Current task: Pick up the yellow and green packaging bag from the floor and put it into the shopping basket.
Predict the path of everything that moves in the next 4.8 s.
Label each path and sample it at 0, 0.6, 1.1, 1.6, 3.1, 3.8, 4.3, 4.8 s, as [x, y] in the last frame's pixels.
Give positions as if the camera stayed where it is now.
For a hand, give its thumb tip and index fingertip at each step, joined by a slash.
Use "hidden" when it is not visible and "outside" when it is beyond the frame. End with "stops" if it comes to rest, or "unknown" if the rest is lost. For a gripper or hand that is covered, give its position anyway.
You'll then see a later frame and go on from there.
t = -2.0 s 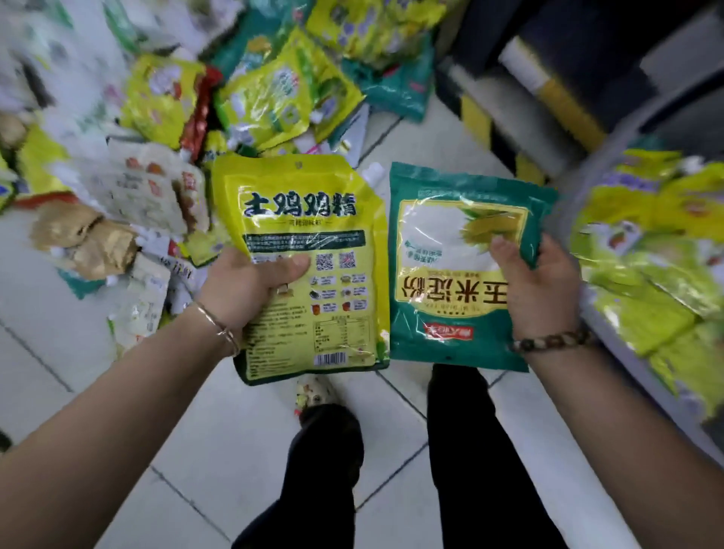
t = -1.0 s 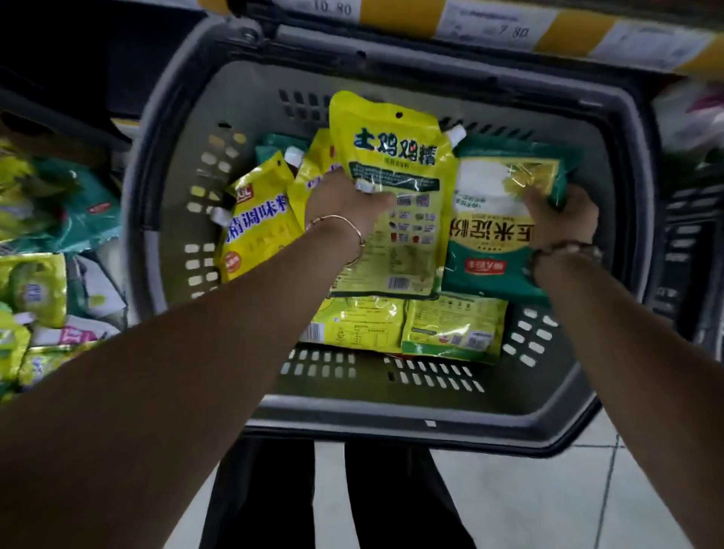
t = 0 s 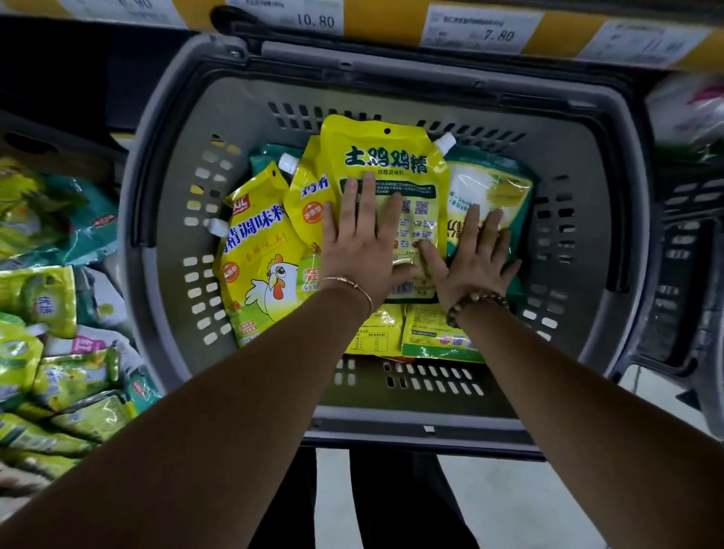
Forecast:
yellow spouted pouch with dark green band: hidden hidden hidden [11, 480] [92, 442] [54, 447] [99, 480] [129, 483]
left hand: [418, 265]/[390, 189] [224, 281]/[202, 229] outside [3, 515]/outside [77, 450]/[73, 444] [77, 453]/[36, 436] [114, 467]/[110, 474] [136, 479]/[135, 478]
right hand: [426, 240]/[475, 205] [292, 233]/[343, 166] outside [21, 432]/[20, 397] [100, 425]/[109, 388] [91, 406]/[82, 397] [92, 422]/[86, 411] [148, 403]/[142, 377]

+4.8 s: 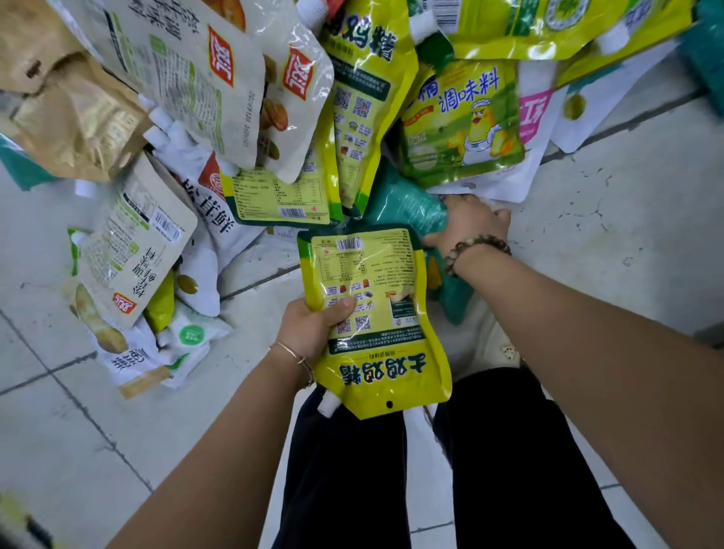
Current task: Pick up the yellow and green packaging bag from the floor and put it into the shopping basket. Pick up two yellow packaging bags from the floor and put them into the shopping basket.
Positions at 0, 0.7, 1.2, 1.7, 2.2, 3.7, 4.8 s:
yellow spouted pouch with dark green band: [371, 317] [524, 341] hidden outside outside outside outside
green corn starch bag: [419, 232] outside hidden outside outside outside hidden
left hand: [354, 304]/[354, 300] [513, 312]/[524, 322] unknown
right hand: [420, 232]/[445, 200] outside unknown

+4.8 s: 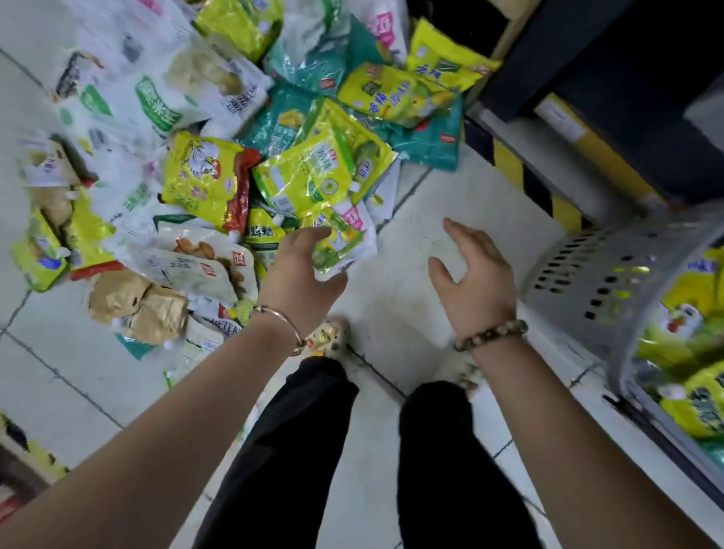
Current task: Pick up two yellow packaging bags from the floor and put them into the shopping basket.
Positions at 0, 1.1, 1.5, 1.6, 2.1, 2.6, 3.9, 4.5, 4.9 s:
yellow spouted pouch with bright green edges: [305, 175] [305, 168] [340, 181] [333, 208] [299, 218] [275, 219] [413, 217] [418, 210] [612, 277]
yellow seasoning bag with cartoon chicken: [334, 235] [334, 235] [334, 235] [334, 235] [334, 235] [326, 240] [492, 237] [541, 240] outside
left hand: [339, 269]/[328, 222] [307, 216]/[301, 194] [317, 222]/[296, 187] [323, 236]/[315, 208] [296, 229]/[292, 225] [277, 226]/[271, 223] [407, 215]/[406, 205] [413, 221]/[420, 180] [620, 241]/[621, 229]
right hand: [433, 257]/[445, 219] [318, 186]/[327, 185] [360, 172]/[356, 170] [353, 185]/[349, 181] [352, 210]/[357, 203] [327, 237]/[342, 225] [522, 237]/[520, 249] [590, 251]/[588, 268] outside

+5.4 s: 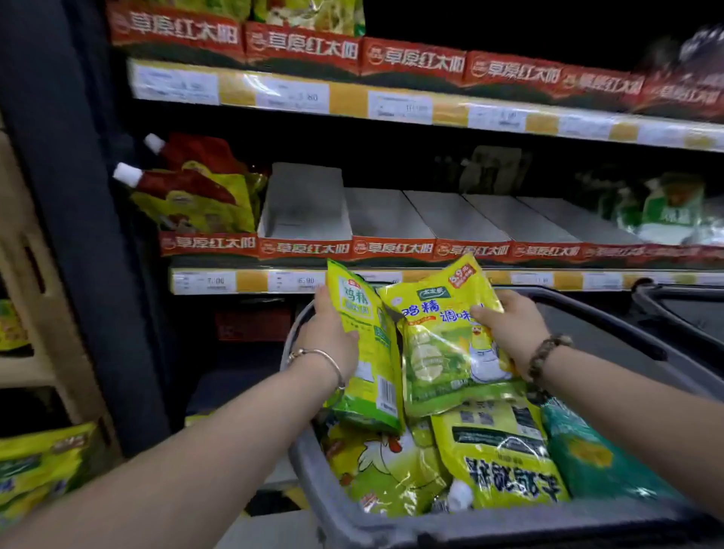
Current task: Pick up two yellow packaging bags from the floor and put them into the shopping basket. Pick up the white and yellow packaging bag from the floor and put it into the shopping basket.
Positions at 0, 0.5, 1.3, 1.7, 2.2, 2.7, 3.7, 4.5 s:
yellow spouted pouch with bright green edges: [364, 349] [374, 368] [365, 389] [363, 414] stops
yellow seasoning bag with cartoon chicken: [450, 337] [453, 350] [436, 355] [420, 358] stops
left hand: [352, 328]/[328, 283] [387, 368]/[365, 322] [396, 452]/[381, 373] [319, 332]/[323, 311] outside outside outside outside
right hand: [472, 305]/[472, 308] [429, 331]/[433, 291] [386, 371]/[397, 336] [351, 326]/[367, 267] [36, 433]/[58, 345] outside outside outside

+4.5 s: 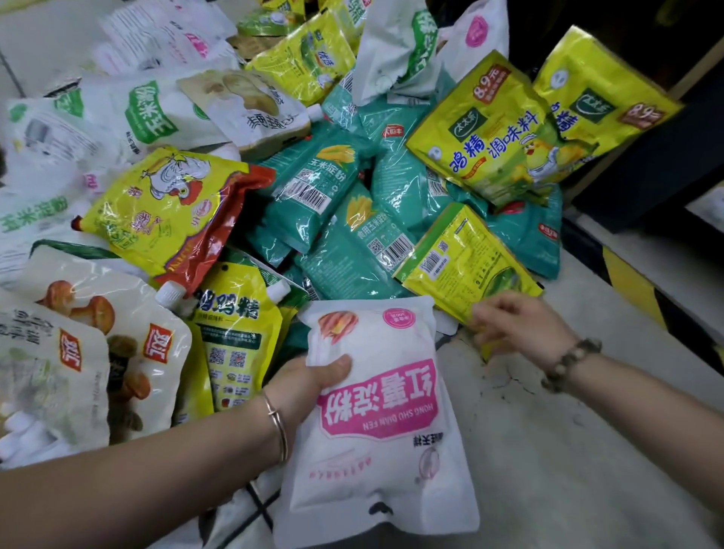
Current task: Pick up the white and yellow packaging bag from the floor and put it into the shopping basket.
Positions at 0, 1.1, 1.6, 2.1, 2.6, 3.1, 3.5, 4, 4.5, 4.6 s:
white and pink starch bag: [377, 413] [399, 362] [445, 292] outside hidden hidden hidden hidden hidden hidden
yellow seasoning bag with green strip: [469, 272] [479, 309] [605, 242] outside hidden hidden hidden hidden hidden hidden
left hand: [355, 366]/[361, 373] [370, 318]/[372, 323] [412, 225]/[417, 227] [673, 11]/[676, 15] unknown
right hand: [471, 303]/[477, 307] [495, 284]/[495, 296] [660, 210]/[653, 218] outside unknown

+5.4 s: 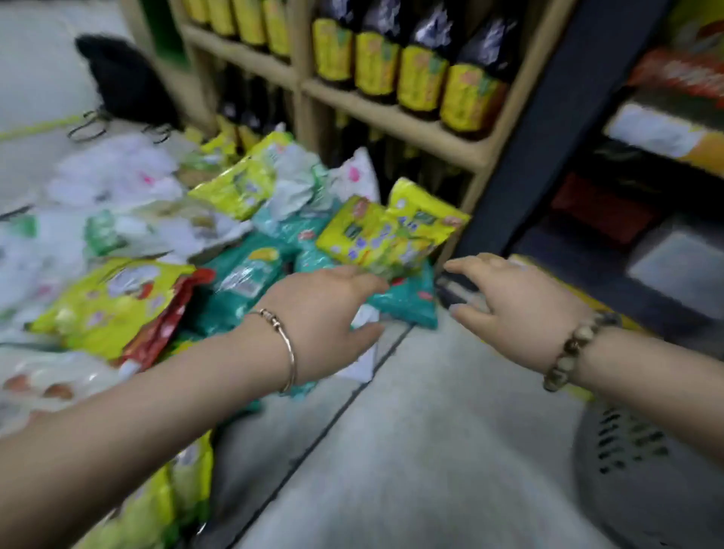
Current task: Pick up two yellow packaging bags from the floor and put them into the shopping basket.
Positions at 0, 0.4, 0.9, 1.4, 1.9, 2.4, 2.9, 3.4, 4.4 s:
yellow spouted pouch with dark green band: [167, 387] [167, 387] [145, 412] [203, 391] [165, 396] [38, 403] [32, 398] [100, 390] [427, 219]
small yellow bag with dark green end: hidden hidden hidden hidden hidden [220, 393] [257, 404] [290, 408] [611, 271]
left hand: [378, 318]/[386, 275] [208, 391]/[210, 362] [161, 408]/[167, 389] [188, 399]/[175, 361] [200, 421]/[187, 396] [97, 433]/[75, 411] [90, 428]/[64, 415] [145, 411]/[124, 398] [421, 229]/[410, 168]
right hand: [432, 299]/[424, 259] [281, 378]/[286, 352] [172, 432]/[183, 448] [266, 395]/[263, 389] [252, 374]/[239, 379] [191, 405]/[207, 429] [268, 404]/[267, 407] [295, 383]/[303, 383] [671, 213]/[680, 190]

